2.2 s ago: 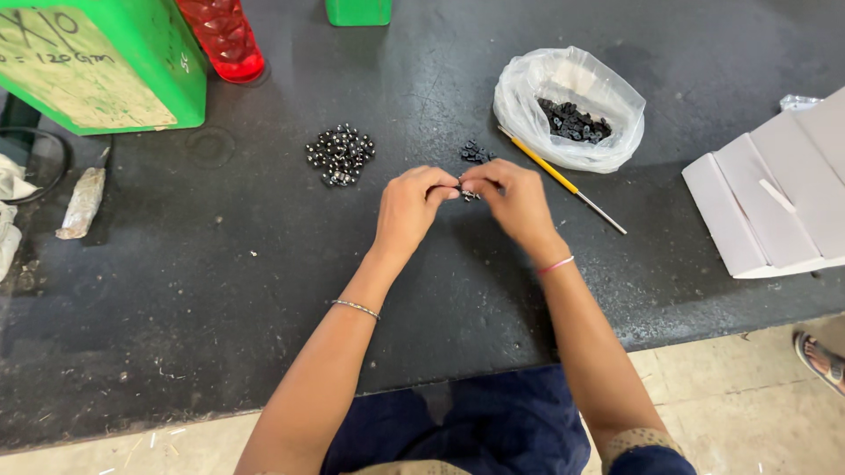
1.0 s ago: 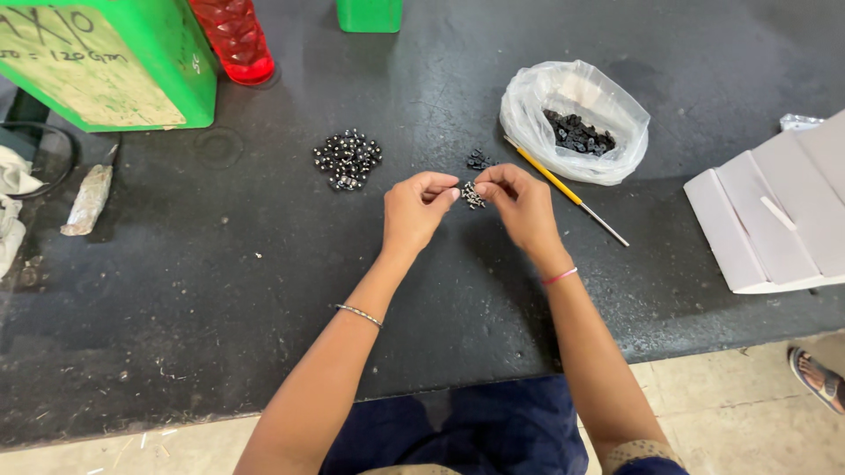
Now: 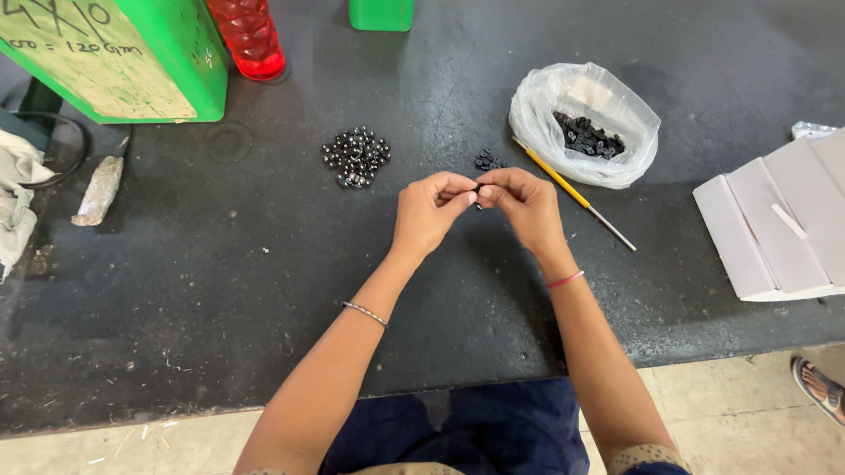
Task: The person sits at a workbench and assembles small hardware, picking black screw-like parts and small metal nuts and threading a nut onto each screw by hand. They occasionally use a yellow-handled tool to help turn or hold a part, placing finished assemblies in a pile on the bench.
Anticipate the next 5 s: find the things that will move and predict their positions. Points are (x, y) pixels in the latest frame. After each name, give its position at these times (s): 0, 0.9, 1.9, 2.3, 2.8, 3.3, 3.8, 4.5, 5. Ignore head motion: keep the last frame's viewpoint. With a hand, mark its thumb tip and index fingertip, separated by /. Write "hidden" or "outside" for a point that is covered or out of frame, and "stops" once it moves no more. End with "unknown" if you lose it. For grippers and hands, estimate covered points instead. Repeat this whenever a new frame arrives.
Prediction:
small black plastic part: (475, 190) (451, 175) (468, 186) (472, 189) (473, 195) (414, 157) hidden hidden hidden
small black plastic part: hidden hidden hidden hidden hidden hidden (506, 169) (476, 184) (462, 187)
tiny silver screw: hidden (501, 197) (472, 189) (473, 190) (474, 195) hidden hidden hidden hidden
left hand: (471, 194)/(470, 186) (446, 179)/(443, 176) (465, 193)/(461, 187) (467, 197)/(464, 191) (469, 200)/(466, 196) (408, 161)/(406, 154) (360, 152)/(363, 145) (471, 200)/(471, 176) (456, 191)/(450, 184)
right hand: (485, 189)/(482, 180) (507, 203)/(507, 190) (477, 191)/(479, 184) (477, 193)/(481, 188) (479, 198)/(479, 189) (503, 175)/(504, 156) (513, 181)/(510, 159) (483, 190)/(486, 167) (504, 196)/(502, 182)

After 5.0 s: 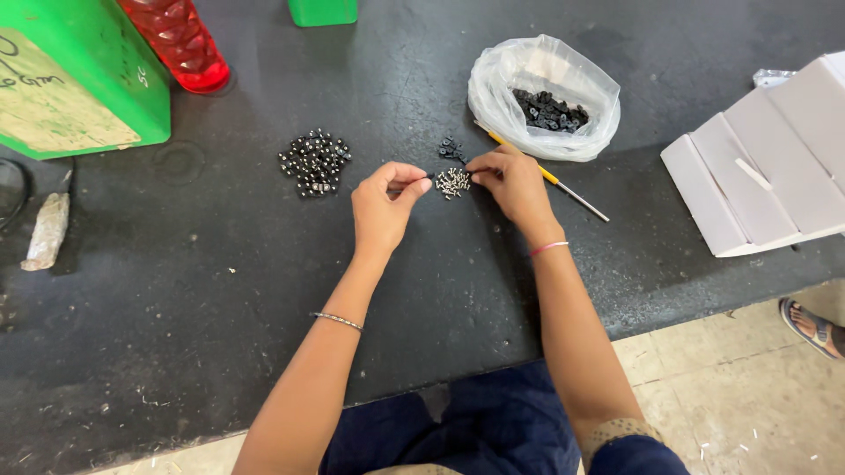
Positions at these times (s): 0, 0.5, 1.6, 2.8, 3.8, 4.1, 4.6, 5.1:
small black plastic part: (430, 177) (421, 172) (432, 173) (396, 153) (395, 157) (394, 159) (426, 166) (434, 170)
tiny silver screw: hidden (466, 174) (434, 174) hidden hidden hidden hidden hidden
tiny silver screw: hidden hidden hidden (446, 194) (443, 168) (445, 162) (433, 169) (437, 172)
left hand: (425, 182)/(418, 176) (419, 179)/(417, 165) (426, 179)/(426, 170) (397, 159)/(403, 146) (395, 161)/(397, 154) (397, 161)/(397, 157) (422, 173)/(419, 168) (430, 176)/(428, 174)
right hand: (475, 180)/(472, 166) (472, 175)/(470, 169) (440, 177)/(436, 166) (451, 200)/(446, 190) (451, 171)/(444, 162) (453, 162)/(449, 155) (438, 172)/(440, 164) (441, 176)/(445, 168)

